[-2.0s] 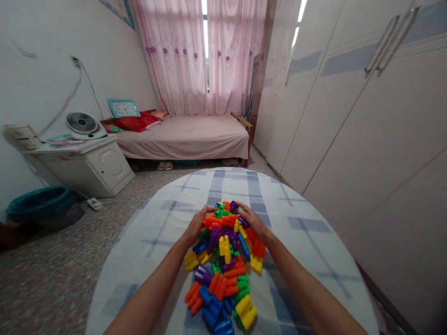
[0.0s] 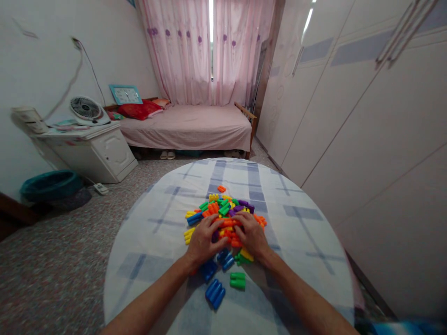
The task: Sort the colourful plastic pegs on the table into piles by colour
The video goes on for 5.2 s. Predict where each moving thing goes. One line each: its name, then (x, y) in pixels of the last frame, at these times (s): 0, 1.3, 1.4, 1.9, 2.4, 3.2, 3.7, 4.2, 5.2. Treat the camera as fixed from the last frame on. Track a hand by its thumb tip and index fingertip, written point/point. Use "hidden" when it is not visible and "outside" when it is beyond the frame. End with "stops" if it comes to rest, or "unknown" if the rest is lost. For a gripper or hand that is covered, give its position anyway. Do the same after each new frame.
pile of colourful plastic pegs: (223, 233) (224, 239) (225, 242) (226, 230) (225, 231) stops
left hand: (225, 237)/(225, 221) (197, 283)/(192, 237) (204, 298)/(197, 246) (221, 257)/(213, 229) (216, 249)/(212, 230) (194, 241)/(198, 237) (196, 243)/(200, 238) stops
right hand: (236, 227)/(230, 219) (265, 272)/(273, 236) (260, 286)/(269, 248) (243, 253)/(253, 232) (253, 243)/(258, 227) (263, 249)/(257, 244) (258, 254)/(251, 250) (252, 255)/(247, 248) (262, 249)/(260, 246)

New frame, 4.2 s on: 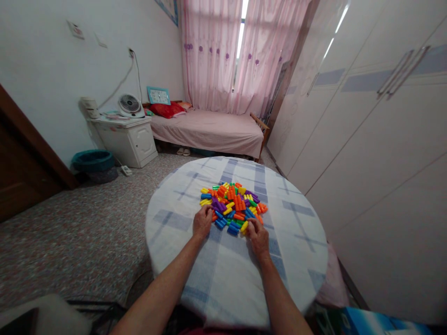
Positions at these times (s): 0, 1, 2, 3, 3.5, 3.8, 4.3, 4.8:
left hand: (210, 210)/(214, 208) (210, 210)/(214, 208) (222, 227)/(222, 228) (200, 207)/(201, 199) (199, 209)/(201, 204) (201, 206)/(201, 200) (211, 194)/(209, 190) (202, 200)/(203, 198)
right hand: (251, 223)/(247, 221) (259, 221)/(258, 221) (248, 236)/(255, 226) (268, 214)/(272, 208) (246, 215)/(250, 206) (263, 211)/(269, 207) (253, 197)/(253, 195) (257, 217)/(259, 211)

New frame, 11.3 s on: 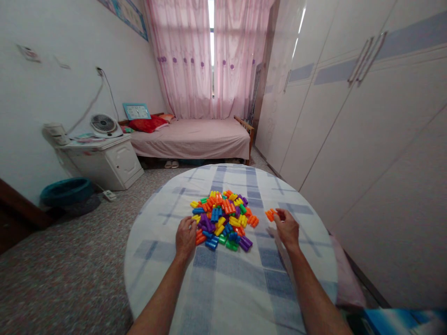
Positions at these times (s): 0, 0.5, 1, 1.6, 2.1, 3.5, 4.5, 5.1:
orange plastic peg: (272, 215) (283, 215) (276, 210) stops
orange plastic peg: (253, 221) (253, 221) (254, 219) (270, 217) (282, 216) stops
bunch of orange plastic pegs: (228, 207) (228, 207) (228, 207) (228, 207) (228, 207) (228, 207) (229, 208) (236, 212)
right hand: (275, 214)/(275, 211) (287, 216)/(288, 211) (252, 226)/(252, 216) (280, 214)/(279, 207) (259, 216)/(257, 205) (260, 212)/(259, 207) (231, 214)/(230, 205) (242, 219)/(242, 210)

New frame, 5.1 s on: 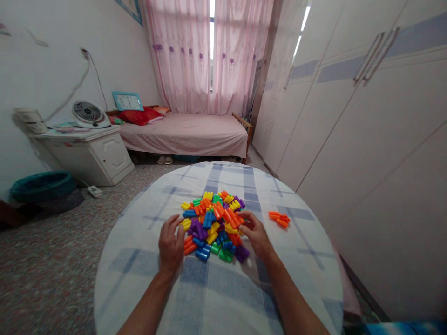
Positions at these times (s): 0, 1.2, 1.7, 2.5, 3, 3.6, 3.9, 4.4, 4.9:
bunch of orange plastic pegs: (233, 219) (239, 218) (222, 239) (226, 229) (289, 216) (280, 214) stops
orange plastic peg: (203, 206) (178, 224) (202, 243) (192, 228) (190, 223) (199, 229) (203, 235) (230, 220) (264, 221)
orange plastic peg: (189, 243) (189, 243) (190, 244) (192, 246) (190, 243) (196, 246) (200, 251) stops
left hand: (183, 228)/(185, 221) (184, 225)/(179, 214) (211, 247)/(210, 239) (195, 230)/(195, 226) (191, 228)/(191, 224) (201, 234)/(199, 229) (206, 240)/(204, 235) (209, 239)/(208, 232) (202, 233)/(205, 233)
right hand: (239, 227)/(239, 216) (242, 220)/(242, 211) (222, 237)/(218, 227) (221, 237)/(224, 220) (285, 216)/(293, 212) (254, 218)/(256, 206) (210, 250)/(204, 231) (232, 229)/(230, 214) (281, 217)/(284, 211)

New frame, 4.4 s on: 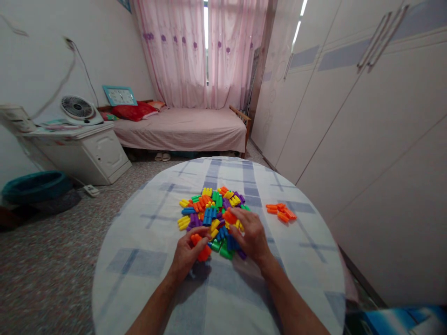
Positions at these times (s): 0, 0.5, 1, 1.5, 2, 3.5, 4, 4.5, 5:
orange plastic peg: (230, 217) (267, 216) (295, 215) stops
orange plastic peg: (202, 249) (200, 248) (205, 239) (237, 215) (286, 213) stops
blue plastic peg: (210, 215) (210, 215) (210, 215) (210, 215) (210, 215) (210, 215) (209, 215) (166, 216) (164, 216)
left hand: (209, 236)/(208, 230) (201, 231)/(205, 231) (196, 229)/(204, 223) (184, 227)/(190, 222) (175, 223)/(178, 217) (201, 228)/(202, 221) (208, 220)/(207, 213) (165, 219)/(161, 214) (191, 214)/(194, 208)
right hand: (233, 226)/(230, 211) (282, 212)/(284, 205) (218, 241)/(217, 222) (236, 222)/(237, 208) (284, 215)/(288, 208) (256, 218)/(253, 212) stops

